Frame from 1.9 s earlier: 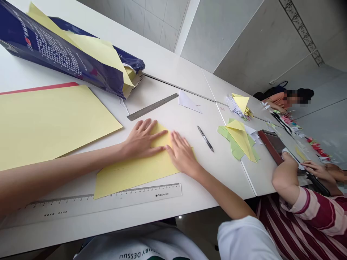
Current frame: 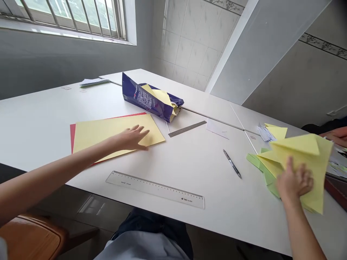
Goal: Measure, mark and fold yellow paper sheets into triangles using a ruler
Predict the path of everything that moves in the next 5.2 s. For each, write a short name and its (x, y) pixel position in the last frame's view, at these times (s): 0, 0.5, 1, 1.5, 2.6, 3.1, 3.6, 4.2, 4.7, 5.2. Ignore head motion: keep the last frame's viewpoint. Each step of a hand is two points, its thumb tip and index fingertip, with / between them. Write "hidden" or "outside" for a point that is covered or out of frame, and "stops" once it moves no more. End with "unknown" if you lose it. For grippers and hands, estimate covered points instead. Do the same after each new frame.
folded yellow paper sheet: (304, 165) (278, 175) stops
flat yellow paper sheet: (113, 134) (122, 141) (132, 149) (174, 176) (193, 166) stops
clear plastic ruler: (155, 188) (155, 188) (172, 212) (182, 167) (185, 192) (185, 199) (187, 203) stops
right hand: (287, 164)/(293, 154) (185, 209)/(185, 178) (213, 229)/(202, 217) (212, 195)/(205, 180) (213, 214)/(203, 201) (217, 224)/(206, 210) (220, 233)/(209, 217) (219, 230)/(209, 216) (218, 232)/(208, 218) (219, 234)/(207, 218)

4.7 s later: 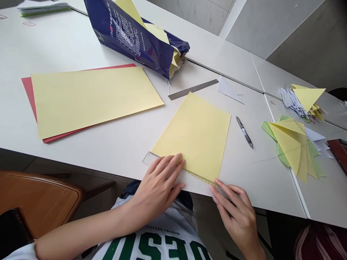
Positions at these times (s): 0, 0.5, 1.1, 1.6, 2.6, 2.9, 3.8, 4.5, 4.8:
black and grey pen: (245, 132) (245, 132) (245, 132) (245, 132) (245, 132) (245, 132) (249, 131) (234, 161) (228, 158)
left hand: (183, 183)/(186, 163) (183, 182)/(187, 161) (183, 181)/(188, 161) (183, 180)/(192, 160) (185, 179)/(195, 159) (184, 179)/(195, 158) (183, 180)/(187, 162) (184, 179)/(188, 160) (183, 179)/(190, 159)
right hand: (218, 197)/(210, 188) (218, 198)/(209, 187) (218, 197)/(209, 186) (217, 194)/(210, 184) (217, 195)/(210, 184) (216, 196)/(210, 184) (249, 122)/(241, 120) (227, 152)/(211, 154) (205, 158)/(212, 167)

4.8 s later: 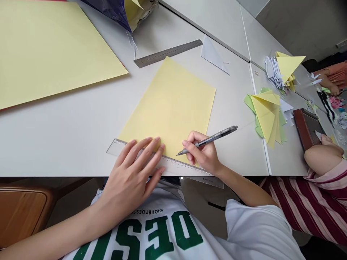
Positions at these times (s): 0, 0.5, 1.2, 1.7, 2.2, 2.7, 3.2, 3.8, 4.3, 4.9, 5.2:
flat yellow paper sheet: (169, 110) (169, 110) (169, 110) (169, 110) (169, 110) (169, 110) (169, 110) (172, 155) (160, 161) (157, 155) (157, 155)
clear plastic ruler: (168, 165) (169, 164) (168, 163) (169, 163) (168, 163) (169, 163) (172, 175) (175, 123) (167, 121) (165, 117) (163, 117)
black and grey pen: (208, 141) (215, 144) (214, 145) (214, 146) (214, 145) (222, 187) (240, 221) (222, 160) (205, 151) (202, 146) (200, 144)
left hand: (160, 168)/(166, 146) (160, 168)/(168, 147) (160, 168)/(169, 145) (160, 168)/(168, 146) (160, 168)/(168, 146) (161, 168)/(168, 146) (150, 158)/(159, 132) (154, 172)/(164, 151) (138, 150)/(146, 147) (138, 144)/(145, 117) (138, 148)/(145, 116)
right hand: (182, 143)/(191, 152) (185, 148)/(203, 156) (186, 149)/(203, 156) (186, 149)/(202, 157) (186, 149)/(203, 156) (196, 188)/(199, 177) (231, 196)/(227, 210) (212, 146)/(215, 152) (198, 138)/(198, 142) (196, 134)/(196, 136) (195, 133)/(194, 135)

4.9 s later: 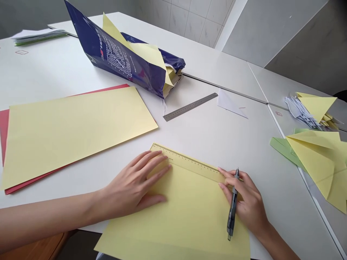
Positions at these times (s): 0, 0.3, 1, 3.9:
clear plastic ruler: (191, 165) (189, 163) (187, 163) (193, 158)
black and grey pen: (233, 204) (230, 202) (229, 201) (259, 205)
left hand: (165, 195)/(174, 167) (164, 197)/(174, 166) (164, 194)/(167, 156) (162, 180)/(177, 158)
right hand: (223, 185)/(224, 189) (222, 183)/(221, 187) (221, 183)/(221, 187) (248, 187)/(245, 180)

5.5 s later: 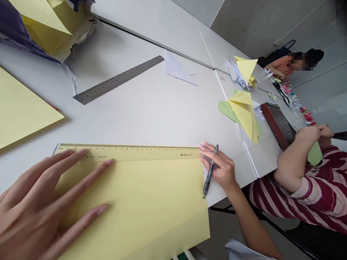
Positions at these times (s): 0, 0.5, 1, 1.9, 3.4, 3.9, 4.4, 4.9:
clear plastic ruler: (136, 153) (135, 153) (139, 154) (135, 155) (135, 155) (136, 155) (140, 155) (143, 158)
black and grey pen: (210, 171) (210, 171) (235, 176) (185, 132) (185, 132) (187, 132) (183, 158) (184, 172)
right hand: (202, 159)/(199, 153) (201, 159)/(199, 152) (221, 158)/(211, 144) (156, 138)/(171, 147) (155, 137)/(171, 148) (159, 133)/(163, 143) (160, 154)/(159, 144) (169, 162)/(165, 157)

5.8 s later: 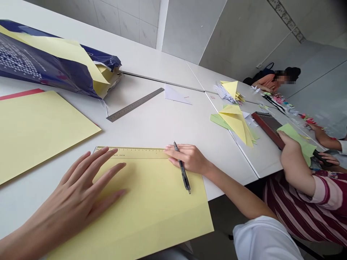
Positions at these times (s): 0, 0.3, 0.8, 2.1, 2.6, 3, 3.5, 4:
flat yellow paper sheet: (138, 201) (138, 201) (138, 201) (155, 185) (151, 176) (143, 175) (137, 173) (159, 170)
clear plastic ruler: (147, 154) (145, 152) (146, 151) (168, 129) (171, 128) (189, 140) (214, 166) (159, 171)
black and grey pen: (182, 168) (181, 164) (181, 167) (195, 144) (195, 146) (217, 167) (240, 206) (205, 216)
left hand: (119, 187)/(127, 164) (118, 188)/(129, 169) (119, 191)/(133, 173) (148, 229)/(158, 200) (140, 215)/(154, 191) (124, 215)/(143, 189) (112, 212)/(129, 185) (149, 200)/(149, 180)
right hand: (172, 157)/(164, 155) (168, 159)/(164, 150) (174, 153)/(165, 151) (186, 137)/(183, 133) (188, 137)/(184, 133) (205, 162)/(202, 147) (236, 196)/(229, 180) (208, 193)/(189, 185)

